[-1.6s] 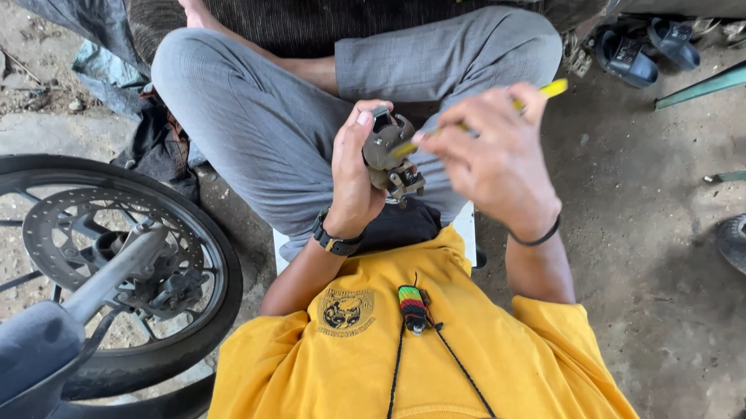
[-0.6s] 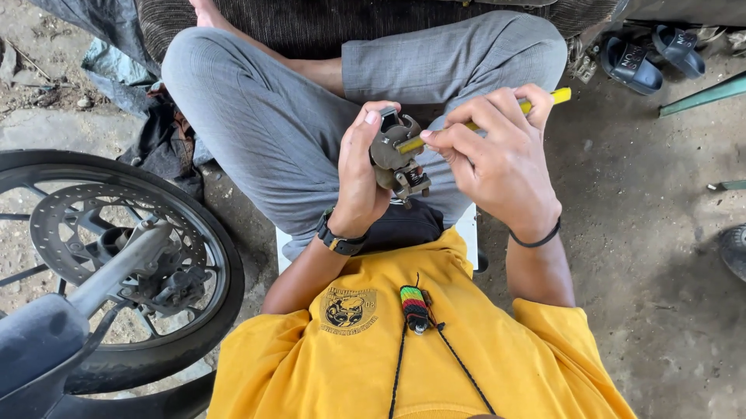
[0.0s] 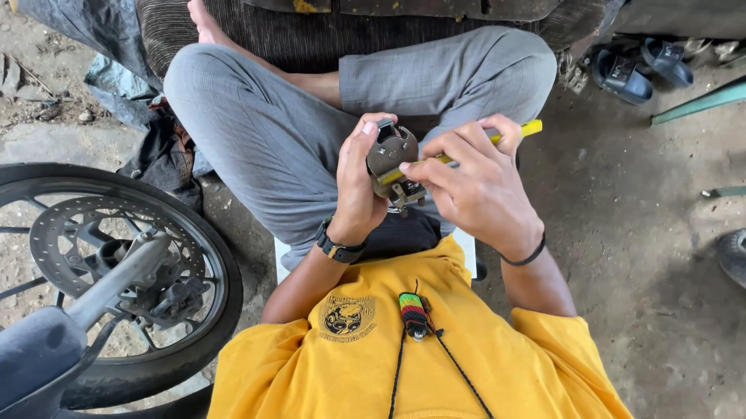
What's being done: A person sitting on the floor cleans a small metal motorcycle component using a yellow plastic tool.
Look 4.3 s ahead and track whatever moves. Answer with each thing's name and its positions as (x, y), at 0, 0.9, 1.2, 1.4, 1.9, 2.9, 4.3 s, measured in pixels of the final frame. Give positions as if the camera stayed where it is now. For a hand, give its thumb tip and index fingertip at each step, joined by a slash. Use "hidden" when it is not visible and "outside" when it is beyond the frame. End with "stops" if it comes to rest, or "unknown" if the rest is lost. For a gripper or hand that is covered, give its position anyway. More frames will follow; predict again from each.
long yellow plastic tool: (462, 151) (469, 151) (462, 153) (475, 146) (472, 143) (470, 142) (474, 126)
right hand: (418, 167)/(412, 172) (418, 159)/(419, 174) (424, 171)/(411, 177) (423, 157)/(424, 170) (427, 161)/(421, 168) (420, 159)/(418, 168) (428, 148)/(421, 155)

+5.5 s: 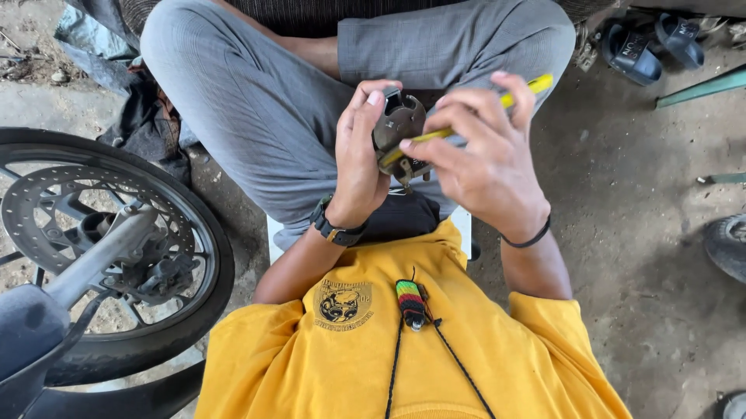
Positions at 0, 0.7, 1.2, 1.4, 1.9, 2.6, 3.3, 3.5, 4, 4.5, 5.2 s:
small round metal motorcycle component: (399, 134) (400, 132) (401, 137) (404, 133) (406, 132) (404, 137) (401, 142) (401, 141) (403, 141) (404, 141) (410, 146)
long yellow plastic tool: (467, 120) (477, 117) (482, 103) (475, 101) (487, 102) (502, 100) (513, 99) (501, 106) (486, 116) (497, 121) (531, 102)
left hand: (375, 97)/(398, 91) (373, 97)/(397, 87) (373, 101)/(399, 92) (395, 124)/(395, 88) (413, 141)/(392, 90) (394, 126)/(397, 91) (371, 111)/(402, 96) (370, 108)/(402, 93) (374, 112)/(405, 97) (378, 111)/(409, 99) (386, 111)/(418, 100)
right hand: (421, 144)/(408, 145) (419, 122)/(425, 139) (434, 122)/(422, 134) (430, 123)/(423, 129) (424, 130)/(425, 127) (464, 114)/(487, 92) (465, 110)/(494, 90) (450, 122)/(478, 98) (434, 136)/(466, 115) (443, 138)/(478, 119) (469, 115)/(507, 96)

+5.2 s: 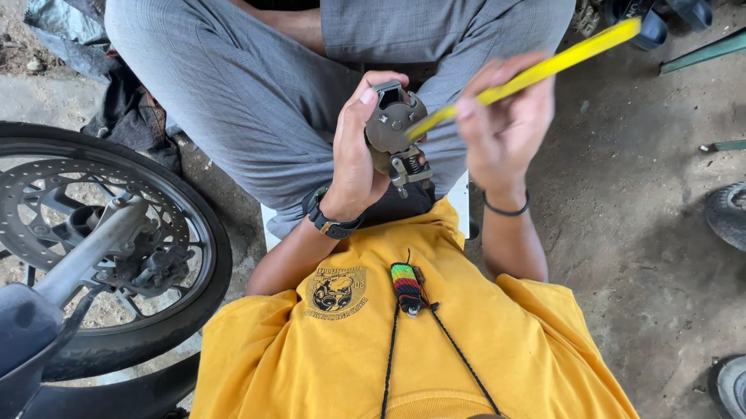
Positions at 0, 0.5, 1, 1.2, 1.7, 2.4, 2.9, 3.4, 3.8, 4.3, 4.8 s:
long yellow plastic tool: (523, 79) (533, 75) (529, 86) (522, 92) (508, 89) (507, 90) (517, 80) (530, 81) (533, 84) (526, 84) (518, 86)
left hand: (369, 93)/(403, 80) (373, 95)/(405, 84) (376, 96)/(407, 85) (375, 97)/(408, 87) (371, 93)/(406, 85) (376, 93)/(414, 86) (383, 97)/(418, 91) stops
right hand: (457, 95)/(497, 73) (469, 88)/(509, 72) (466, 101)/(504, 83) (458, 108)/(496, 88) (448, 111)/(482, 84) (446, 117)/(480, 90) (450, 111)/(488, 83) (462, 109)/(500, 84) (463, 111)/(504, 88) (457, 111)/(497, 87) (453, 114)/(492, 87)

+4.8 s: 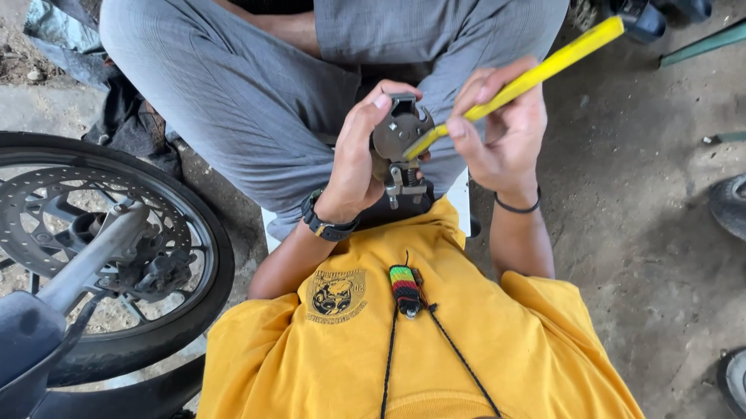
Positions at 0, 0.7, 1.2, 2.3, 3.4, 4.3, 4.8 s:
right hand: (449, 117)/(488, 89) (444, 123)/(481, 97) (443, 125)/(481, 98) (457, 114)/(484, 99) (464, 113)/(503, 87) (451, 113)/(485, 92) (458, 113)/(500, 91)

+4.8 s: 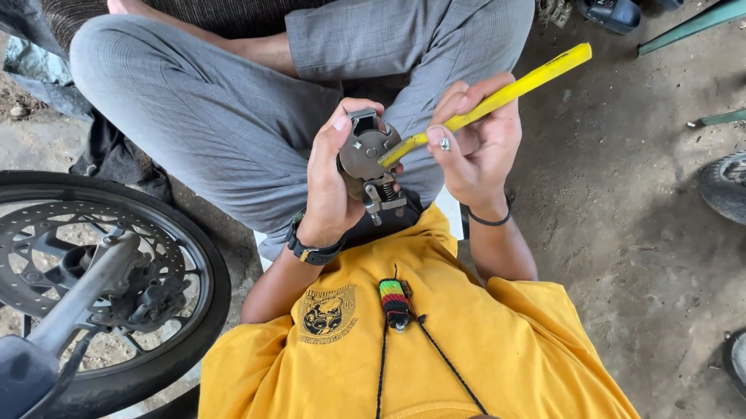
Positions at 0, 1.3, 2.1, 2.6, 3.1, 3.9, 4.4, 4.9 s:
small round metal motorcycle component: (369, 157) (381, 141) (357, 118) (356, 122) (361, 131) stops
long yellow plastic tool: (486, 105) (477, 79) (437, 41) (431, 55) (438, 66) stops
left hand: (344, 120)/(378, 111) (394, 148)/(379, 94) (363, 113)/(345, 73) (363, 119)/(345, 78) (366, 124)/(351, 83) (371, 124)/(355, 85) (369, 119)/(355, 81) (367, 121)/(351, 79)
right hand: (428, 127)/(466, 104) (424, 114)/(450, 84) unknown

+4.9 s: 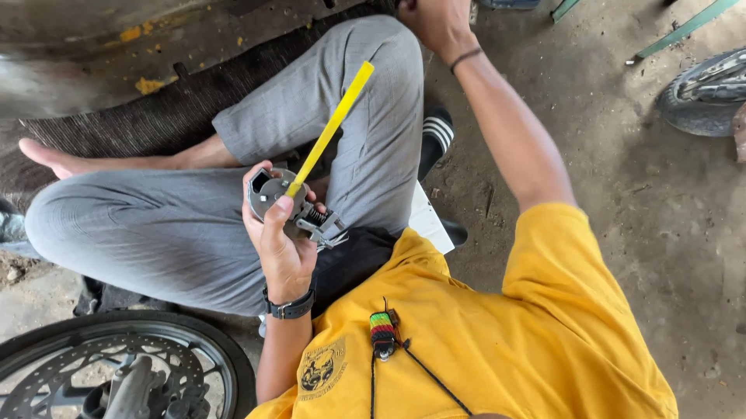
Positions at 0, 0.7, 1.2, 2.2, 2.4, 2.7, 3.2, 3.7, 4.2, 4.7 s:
small round metal motorcycle component: (286, 204) (326, 201) (322, 213) (321, 209) (323, 208) (324, 199) (326, 199) (330, 204) stops
long yellow plastic tool: (330, 130) (396, 133) (394, 163) (385, 170) (395, 161) (404, 138) (400, 144) (405, 139) (402, 152) (397, 162)
left hand: (285, 197)/(265, 165) (307, 194)/(314, 166) (283, 191)/(310, 172) (283, 186)/(310, 168) (284, 187)/(311, 168) (290, 181)/(314, 158) (291, 174)/(317, 158) (292, 182)/(319, 165) stops

